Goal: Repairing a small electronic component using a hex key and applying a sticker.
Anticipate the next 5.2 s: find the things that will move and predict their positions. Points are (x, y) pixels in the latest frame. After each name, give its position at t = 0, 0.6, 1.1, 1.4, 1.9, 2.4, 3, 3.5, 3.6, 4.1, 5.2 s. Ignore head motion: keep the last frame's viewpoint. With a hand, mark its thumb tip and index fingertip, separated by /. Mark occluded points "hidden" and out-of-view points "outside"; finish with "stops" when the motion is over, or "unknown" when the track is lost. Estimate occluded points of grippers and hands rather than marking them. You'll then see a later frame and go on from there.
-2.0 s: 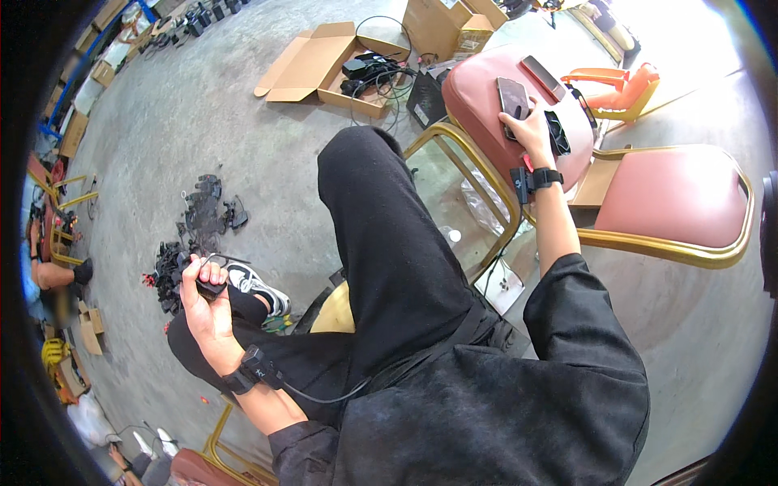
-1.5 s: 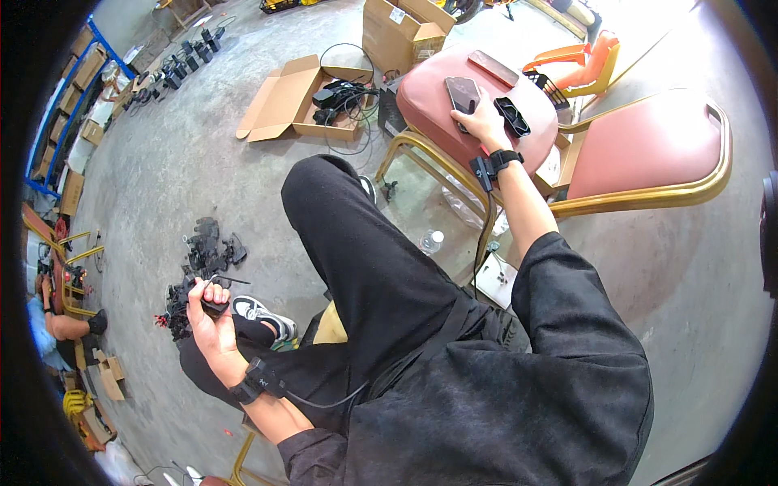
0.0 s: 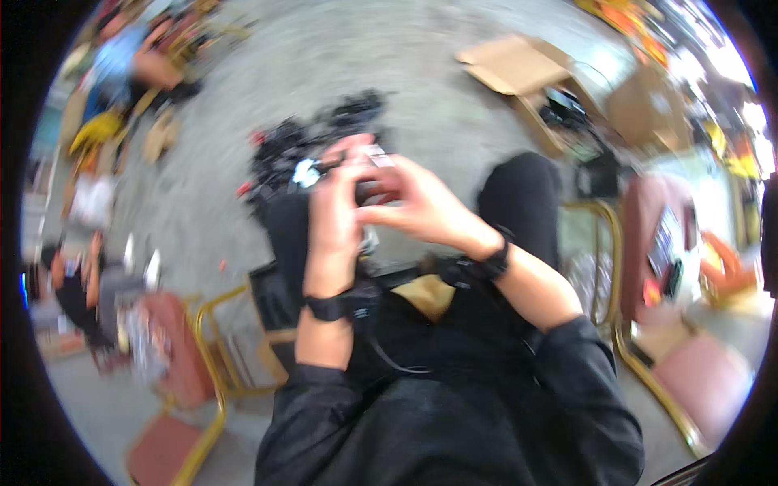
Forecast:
black plastic clamp with cable: (365, 188) (395, 174) (390, 182) (389, 187) (390, 184) (389, 184) (392, 181) (415, 175) (432, 170) (428, 217) (408, 223)
metal hex key: hidden hidden hidden hidden hidden hidden (368, 186) (378, 183) (386, 174) hidden hidden
red packet with yellow print: hidden hidden hidden hidden hidden hidden (151, 348) (338, 228) (368, 221) (391, 257) (371, 248)
thin white cigarette: (378, 156) (426, 148) (412, 160) (407, 162) (404, 164) (406, 166) (420, 152) (437, 137) (442, 132) (426, 173) (412, 179)
left hand: (354, 164)/(363, 142) (291, 246)/(303, 227) (138, 359)/(123, 360) (153, 354)/(151, 353) (179, 342)/(168, 338) (176, 354)/(171, 353) (155, 343)/(144, 334) (332, 225)/(330, 201) (369, 219)/(366, 199) (396, 255)/(393, 236) (375, 264)/(380, 254)
right hand: (358, 219)/(361, 177) (406, 208)/(407, 174) (405, 210)/(410, 188) (402, 214)/(399, 185) (401, 212)/(398, 185) (400, 214)/(397, 184) (388, 212)/(384, 186) (399, 205)/(401, 182) (400, 206)/(411, 176) (413, 251)/(422, 210) (390, 253)/(400, 222)

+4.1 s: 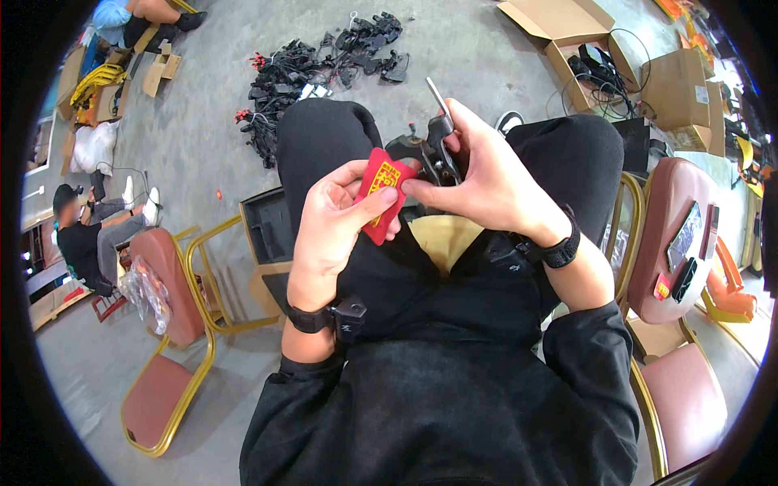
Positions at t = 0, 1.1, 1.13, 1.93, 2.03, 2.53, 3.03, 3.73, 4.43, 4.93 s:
black plastic clamp with cable: (433, 151) (408, 155) (408, 155) (404, 170) (402, 165) (402, 177) (398, 191) (411, 126) (394, 141) (391, 145)
red packet with yellow print: (383, 194) (359, 182) (363, 176) (368, 221) (369, 221) (375, 229) (341, 228) (385, 353) (464, 453) (474, 428)
torn red packet strip: hidden hidden hidden hidden hidden hidden (370, 226) (393, 136) (383, 158) (450, 172)
thin white cigarette: (436, 96) (418, 103) (418, 103) (403, 115) (405, 114) (399, 120) (411, 117) (429, 78) (400, 99) (396, 100)
left hand: (390, 192)/(389, 169) (363, 202)/(369, 190) (365, 201)/(372, 191) (338, 199)/(348, 201) (347, 203)/(350, 202) (377, 220)/(369, 208) (308, 188)/(324, 193) (408, 378)/(422, 321) (468, 445)/(478, 425) (470, 424)/(492, 419)
right hand: (410, 190)/(426, 141) (382, 190)/(399, 153) (381, 190)/(399, 151) (385, 213)/(395, 162) (379, 210)/(397, 160) (384, 211)/(387, 165) (388, 231)/(375, 162) (400, 147)/(422, 123) (394, 169)/(413, 142) (389, 171)/(411, 146)

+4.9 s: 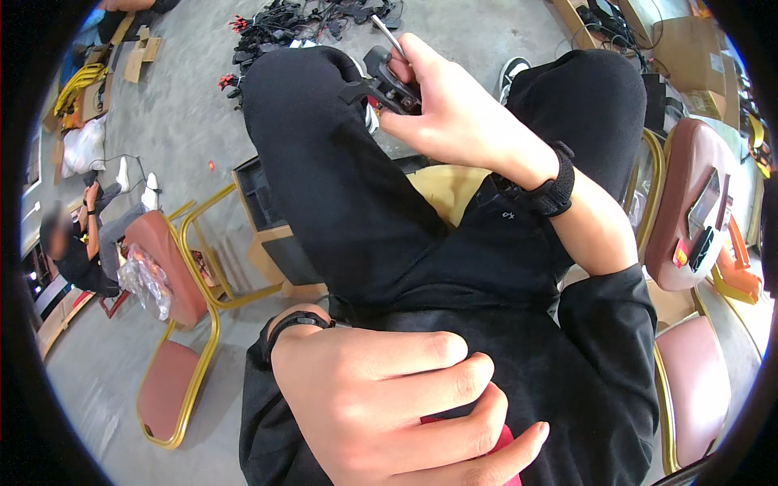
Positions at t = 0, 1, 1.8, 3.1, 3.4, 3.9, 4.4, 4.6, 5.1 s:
black plastic clamp with cable: (385, 85) (647, 213) (676, 282) outside outside outside outside outside outside
metal hex key: hidden hidden (680, 306) hidden hidden outside outside outside hidden
red packet with yellow print: (498, 442) (575, 369) (686, 250) (682, 220) stops
torn red packet strip: (457, 113) (627, 171) (674, 262) hidden hidden hidden hidden hidden hidden
thin white cigarette: (388, 34) hidden hidden outside outside outside outside outside outside
left hand: (490, 418)/(517, 419) (571, 311)/(586, 301) (670, 253)/(675, 225) outside outside outside outside outside outside
right hand: (385, 115)/(409, 85) (615, 209)/(663, 194) (674, 270)/(673, 287) outside outside outside outside outside (336, 82)/(348, 60)

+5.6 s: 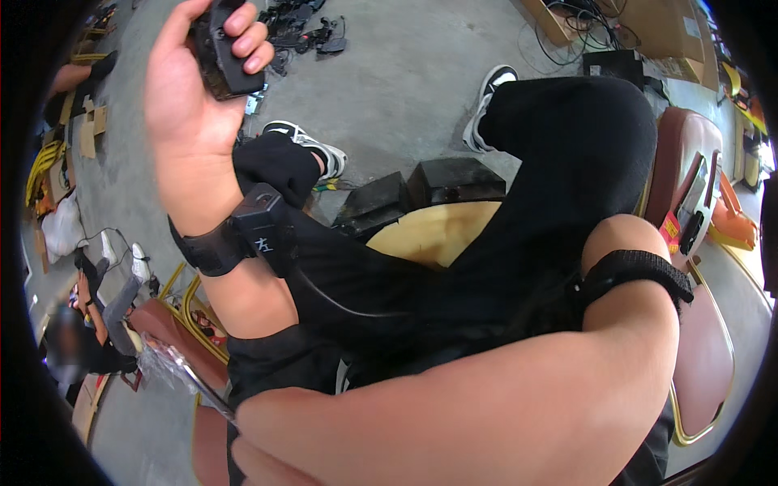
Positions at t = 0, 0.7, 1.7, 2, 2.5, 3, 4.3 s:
black plastic clamp with cable: (225, 51) (238, 52) (298, 59) (298, 58) stops
metal hex key: hidden (459, 378) (307, 56) (312, 54) (307, 52) (302, 55) (315, 51)
thin white cigarette: (194, 379) outside outside outside outside outside hidden
left hand: (211, 1)/(216, 23) outside/(234, 27) (279, 12)/(296, 26) stops
right hand: (402, 480)/(372, 470) (416, 374)/(373, 392) (356, 66)/(319, 50) (342, 68)/(317, 45) (352, 65)/(315, 42) (353, 68)/(319, 46) (339, 70)/(323, 50)

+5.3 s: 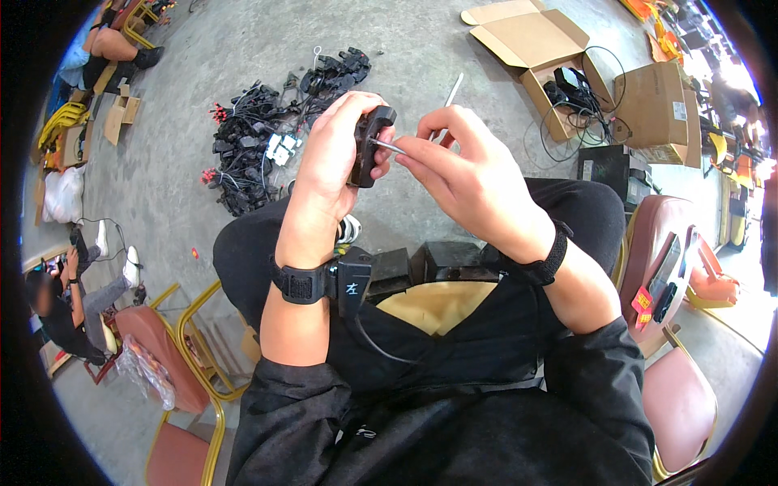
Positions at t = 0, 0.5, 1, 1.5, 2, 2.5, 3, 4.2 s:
black plastic clamp with cable: (371, 145) (372, 149) (373, 144) (372, 145) (371, 141) (373, 127) (372, 133) (369, 144)
left hand: (368, 98)/(385, 107) (363, 104)/(393, 105) (360, 95)/(396, 88) (357, 101)/(375, 120) (364, 100)/(376, 123) (363, 96)/(376, 108) (365, 96)/(381, 109) (362, 95)/(381, 123)

